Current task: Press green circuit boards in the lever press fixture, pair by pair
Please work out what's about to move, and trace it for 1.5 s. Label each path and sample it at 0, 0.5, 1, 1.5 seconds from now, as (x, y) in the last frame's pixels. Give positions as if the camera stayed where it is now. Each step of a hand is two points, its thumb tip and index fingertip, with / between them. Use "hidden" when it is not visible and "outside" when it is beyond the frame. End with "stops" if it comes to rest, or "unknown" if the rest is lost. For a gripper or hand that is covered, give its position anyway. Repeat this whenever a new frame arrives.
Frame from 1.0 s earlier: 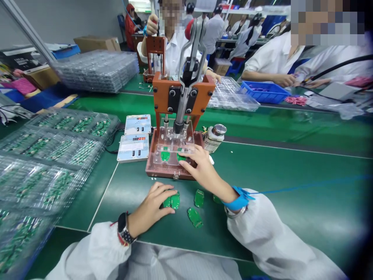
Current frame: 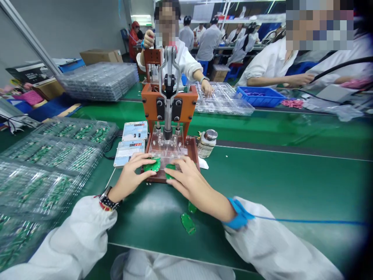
green oval circuit board: (170, 170) (237, 135) stops
green oval circuit board: (171, 172) (239, 136) stops
green oval circuit board: (149, 166) (164, 161) (158, 161) (158, 161)
green oval circuit board: (156, 164) (172, 162) stops
left hand: (157, 170)/(157, 162) (170, 166)/(171, 156) (159, 164)/(161, 155) (159, 164)/(163, 154)
right hand: (169, 180)/(162, 170) (231, 122)/(238, 115) (169, 166)/(165, 155) (172, 166)/(171, 161)

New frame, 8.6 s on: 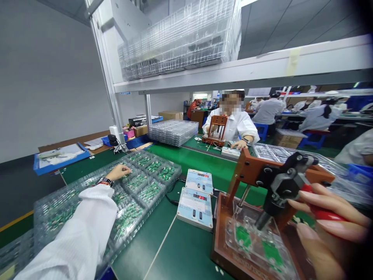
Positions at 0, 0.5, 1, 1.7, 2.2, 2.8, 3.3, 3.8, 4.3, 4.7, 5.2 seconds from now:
red-handled press lever: hidden hidden (322, 209) (364, 241) (305, 133) (308, 137) stops
green oval circuit board: (243, 236) (243, 236) (243, 236) (243, 236) (243, 236) (243, 236) (246, 240) outside outside stops
green oval circuit board: (272, 253) (272, 253) (272, 253) (272, 253) (272, 253) (277, 255) outside outside hidden hidden hidden
green oval circuit board: hidden hidden hidden hidden hidden hidden outside outside outside (215, 267) (244, 234)
green oval circuit board: hidden hidden hidden hidden hidden outside outside outside outside outside (287, 260)
left hand: (131, 172)/(131, 171) (132, 173)/(131, 171) (133, 170)/(130, 172) outside outside outside outside outside outside outside/(218, 259) (247, 246)/(246, 231)

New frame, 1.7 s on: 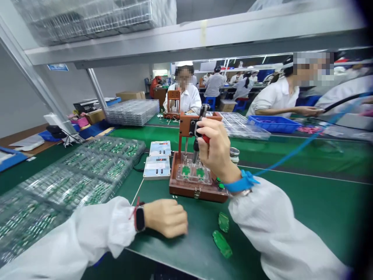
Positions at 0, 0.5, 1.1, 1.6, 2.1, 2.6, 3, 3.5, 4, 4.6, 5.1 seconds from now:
red-handled press lever: (205, 136) (206, 92) stops
green oval circuit board: (186, 171) (186, 171) (186, 171) (187, 173) (248, 169) (273, 163) (273, 163) (273, 163) (273, 163) (273, 163) hidden
green oval circuit board: (200, 173) (200, 173) (202, 173) (223, 172) (250, 170) (283, 165) (283, 165) (283, 165) (283, 165) (283, 165) hidden
green oval circuit board: hidden hidden hidden (180, 229) (177, 229) (176, 227) (167, 193) (187, 170) stops
green oval circuit board: hidden hidden (194, 220) (194, 220) (194, 220) (194, 220) (193, 220) (206, 173) (203, 172) stops
left hand: (188, 228)/(179, 224) (204, 240)/(200, 236) (193, 263)/(197, 220) (181, 238)/(180, 214) (181, 237)/(183, 217) (179, 233)/(179, 218) (171, 199)/(170, 189) (189, 176)/(189, 169) (188, 176)/(190, 169) (187, 175)/(188, 158) (183, 171)/(183, 157)
right hand: (200, 141)/(196, 135) (209, 82)/(206, 87) (199, 176)/(195, 170) (185, 176)/(181, 168) (242, 173)/(243, 162) (257, 146)/(257, 139) (193, 226)/(185, 218) (202, 175)/(203, 170) (196, 176)/(199, 169) (197, 178)/(198, 173) (229, 135)/(222, 134)

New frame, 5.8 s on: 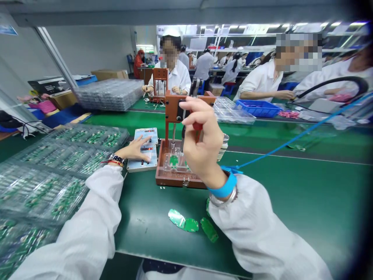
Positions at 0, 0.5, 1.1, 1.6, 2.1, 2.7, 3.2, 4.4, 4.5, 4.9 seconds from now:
red-handled press lever: (197, 123) (200, 124) (195, 115) (195, 115) (195, 115) (195, 115) (195, 115) (197, 124) (197, 119) (198, 117)
green oval circuit board: (177, 219) (177, 219) (177, 219) (177, 219) (179, 219) (174, 225) (173, 222) (179, 224) stops
green oval circuit board: (191, 226) (191, 226) (191, 226) (191, 226) (191, 226) (190, 219) (193, 215) (187, 222) stops
left hand: (152, 161)/(151, 137) (148, 162)/(152, 136) (145, 166)/(148, 140) (142, 147)/(136, 126) (179, 231)/(183, 212) (167, 230)/(178, 212) (171, 227)/(172, 211) (183, 231)/(189, 209) (183, 230)/(189, 208) (180, 230)/(190, 205)
right hand: (198, 119)/(185, 123) (190, 127)/(186, 129) unknown

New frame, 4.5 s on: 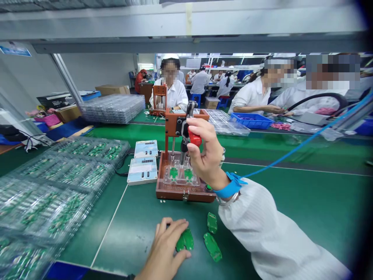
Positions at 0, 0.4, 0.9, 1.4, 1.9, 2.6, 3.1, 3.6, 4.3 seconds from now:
red-handled press lever: (195, 136) (195, 135) (192, 108) (190, 88) (190, 88) (190, 88) (190, 88) (190, 88) hidden
green oval circuit board: (174, 173) (174, 173) (174, 173) (174, 173) (174, 170) (209, 162) (246, 153) (246, 153) hidden
green oval circuit board: (188, 174) (188, 174) (188, 174) (189, 175) hidden hidden (253, 153) (253, 153) hidden
green oval circuit board: (180, 242) (182, 243) (181, 242) (181, 242) (151, 201) (179, 175) (174, 173) stops
green oval circuit board: (188, 240) (189, 238) (187, 238) (187, 238) (159, 195) (185, 175) (188, 173) stops
left hand: (184, 248)/(190, 223) (180, 248)/(190, 219) (178, 245)/(191, 222) (178, 244)/(192, 226) (157, 202)/(161, 190) (184, 176)/(191, 171) (177, 178)/(179, 167) (175, 178)/(179, 168) (159, 167)/(160, 157)
right hand: (189, 146)/(187, 130) (187, 149)/(204, 133) unknown

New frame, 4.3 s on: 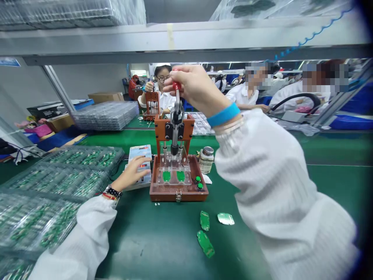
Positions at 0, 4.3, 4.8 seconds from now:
left hand: (152, 172)/(153, 161) (40, 164)/(42, 162) (180, 244)/(185, 244)

